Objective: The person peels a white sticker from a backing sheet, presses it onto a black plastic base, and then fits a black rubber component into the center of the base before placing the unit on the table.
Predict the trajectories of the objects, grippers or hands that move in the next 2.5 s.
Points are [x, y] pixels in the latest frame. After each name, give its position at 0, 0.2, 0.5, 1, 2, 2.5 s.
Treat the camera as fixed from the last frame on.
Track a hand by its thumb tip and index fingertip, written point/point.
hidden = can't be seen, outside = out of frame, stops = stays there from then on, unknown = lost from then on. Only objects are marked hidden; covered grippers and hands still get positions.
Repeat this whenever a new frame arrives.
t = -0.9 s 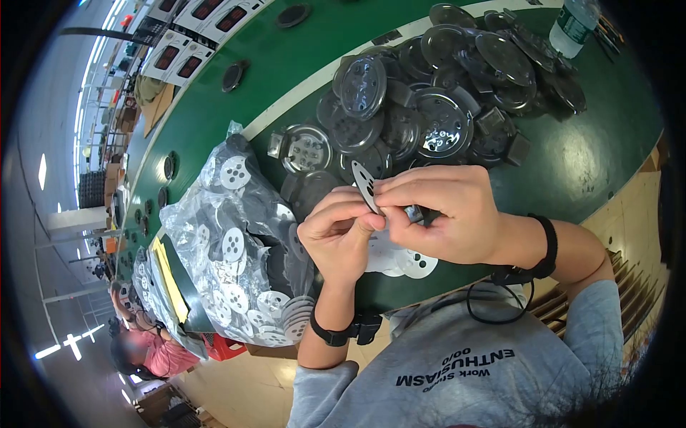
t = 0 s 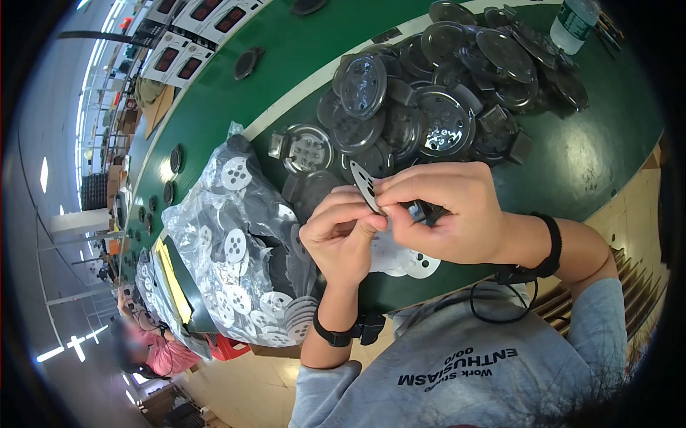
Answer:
black perforated rubber disc with white backing: [366, 187] [363, 188] [367, 188] [365, 187] [316, 184] [392, 182]
left hand: [385, 216]/[375, 208] [382, 219]/[372, 209] [387, 219]/[376, 210] [385, 216]/[376, 211] [286, 203]/[292, 202] [363, 209]/[373, 196]
right hand: [394, 208]/[390, 202] [393, 211]/[388, 204] [393, 209]/[392, 204] [393, 212]/[392, 204] [383, 229]/[378, 200] [400, 219]/[395, 165]

